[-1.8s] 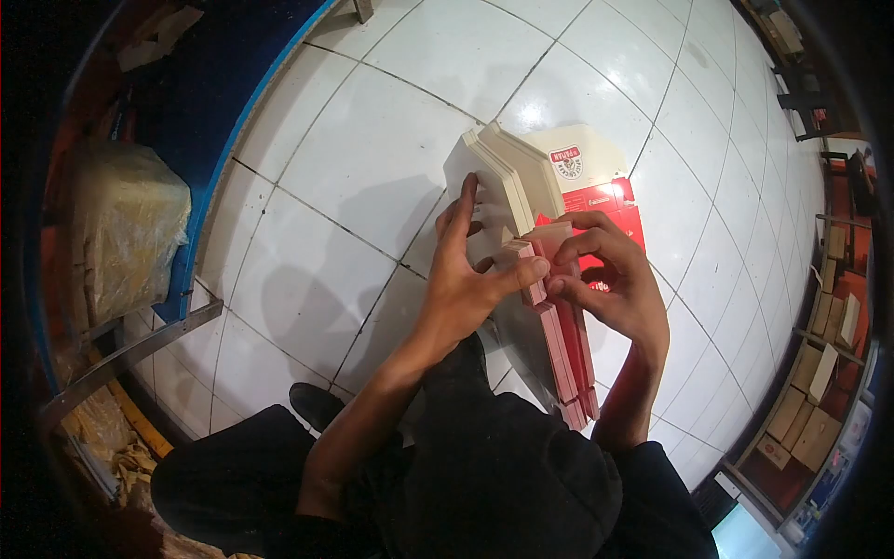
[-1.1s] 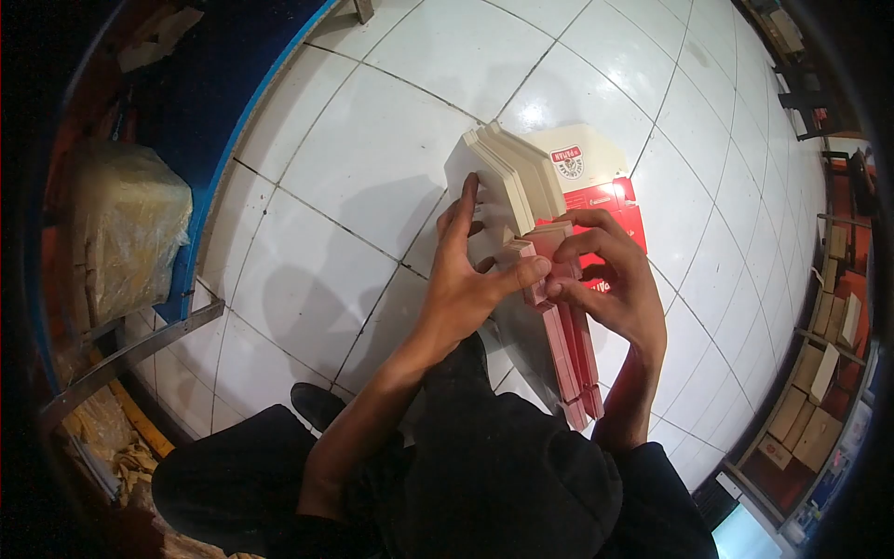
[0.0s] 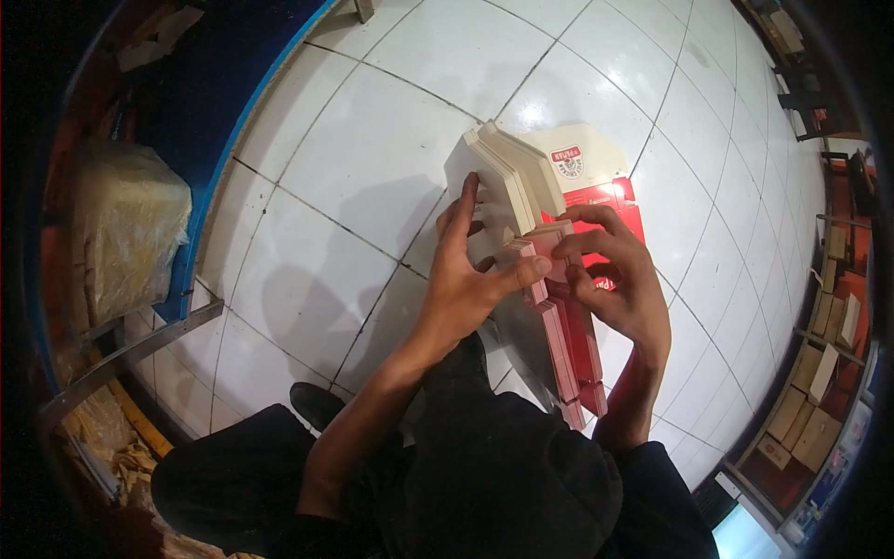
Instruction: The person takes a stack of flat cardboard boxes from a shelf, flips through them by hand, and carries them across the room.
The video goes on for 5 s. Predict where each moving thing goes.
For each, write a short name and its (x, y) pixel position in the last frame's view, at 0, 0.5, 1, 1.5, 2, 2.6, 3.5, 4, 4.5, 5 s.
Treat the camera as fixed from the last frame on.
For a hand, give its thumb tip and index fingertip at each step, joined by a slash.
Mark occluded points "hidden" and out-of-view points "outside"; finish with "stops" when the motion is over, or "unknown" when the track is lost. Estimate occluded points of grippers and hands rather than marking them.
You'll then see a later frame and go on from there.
right hand: (566, 270)/(563, 252) (545, 283)/(560, 262) stops

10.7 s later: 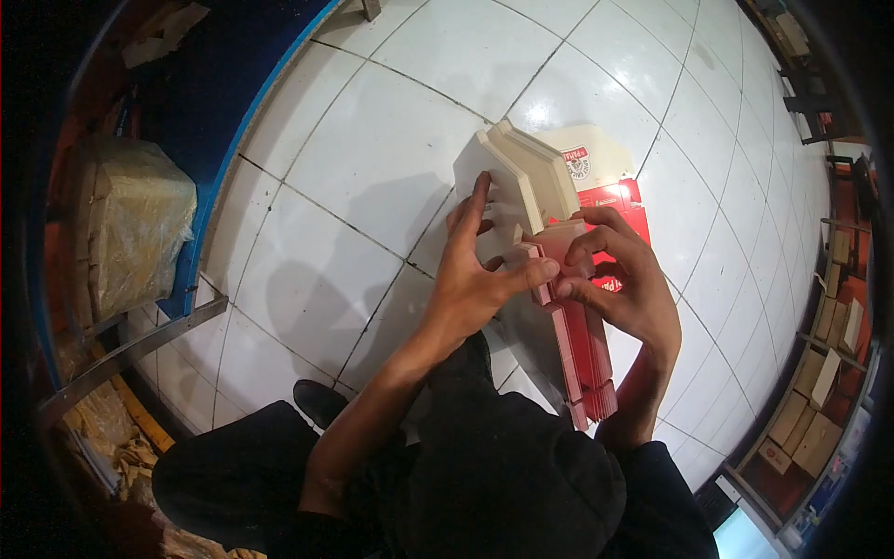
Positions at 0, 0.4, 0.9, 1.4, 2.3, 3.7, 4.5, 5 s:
right hand: (556, 286)/(570, 257) (560, 286)/(573, 254) (563, 287)/(569, 254) (575, 284)/(572, 256) (555, 283)/(569, 265) (549, 292)/(560, 255) (560, 283)/(561, 264) (548, 292)/(566, 261)

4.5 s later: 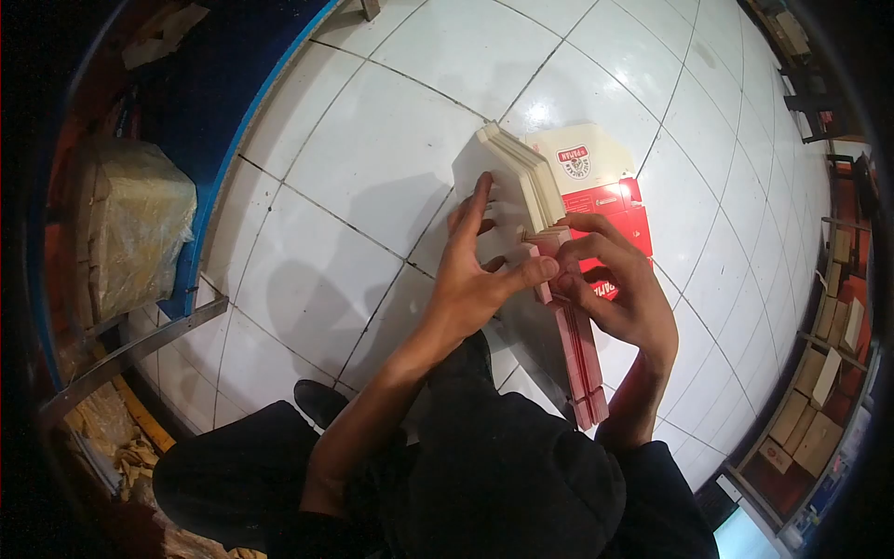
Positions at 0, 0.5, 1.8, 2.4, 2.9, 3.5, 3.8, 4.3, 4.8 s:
right hand: (560, 283)/(561, 264) (547, 292)/(565, 261) (549, 290)/(562, 259) (546, 290)/(563, 256) (552, 286)/(566, 254) (556, 285)/(571, 250) (566, 276)/(559, 243) stops

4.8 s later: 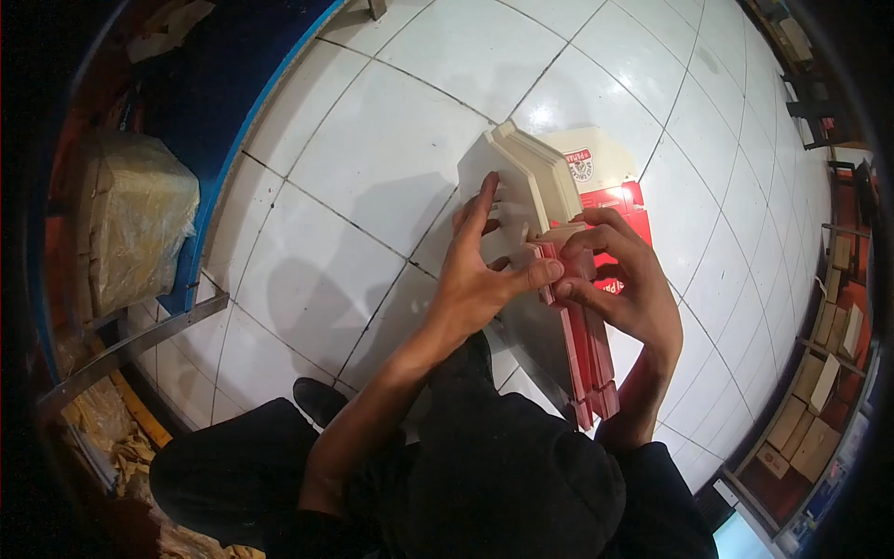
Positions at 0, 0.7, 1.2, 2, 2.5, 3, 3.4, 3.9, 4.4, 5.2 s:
right hand: (557, 288)/(564, 249) (556, 293)/(572, 255) (558, 291)/(573, 256) (558, 292)/(577, 252) (576, 275)/(575, 255) (550, 298)/(573, 259) (552, 294)/(570, 255) (557, 292)/(572, 253) (564, 286)/(574, 252) (554, 293)/(561, 253)

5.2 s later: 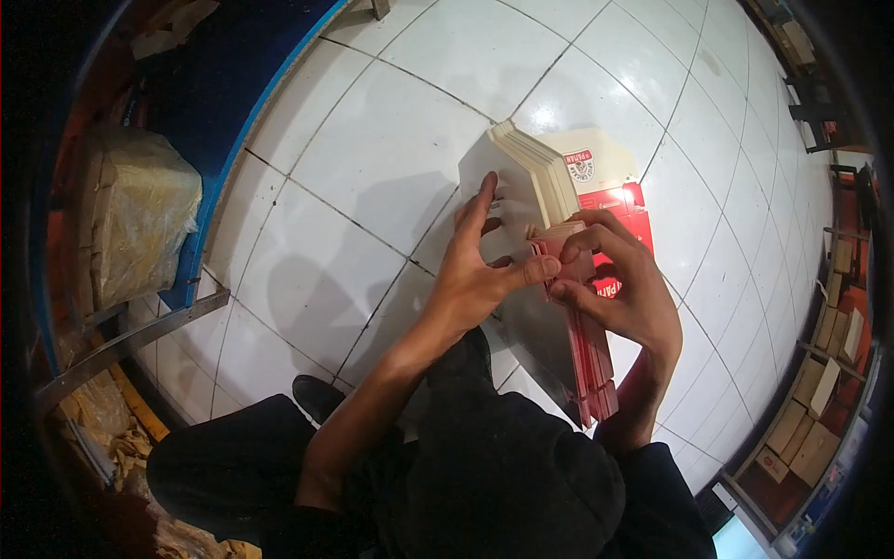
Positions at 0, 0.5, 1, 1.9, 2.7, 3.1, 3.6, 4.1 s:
left hand: (560, 269)/(489, 180) (558, 268)/(488, 179) (559, 268)/(488, 179) (556, 267)/(488, 180) (556, 269)/(486, 183) (556, 271)/(485, 182) (556, 271)/(486, 184) (507, 226)/(460, 191)
right hand: (552, 290)/(560, 251) (583, 274)/(568, 246) (553, 295)/(563, 246) (558, 291)/(562, 255) (553, 295)/(559, 253) (549, 297)/(561, 262) (574, 288)/(565, 257) (573, 271)/(594, 221)

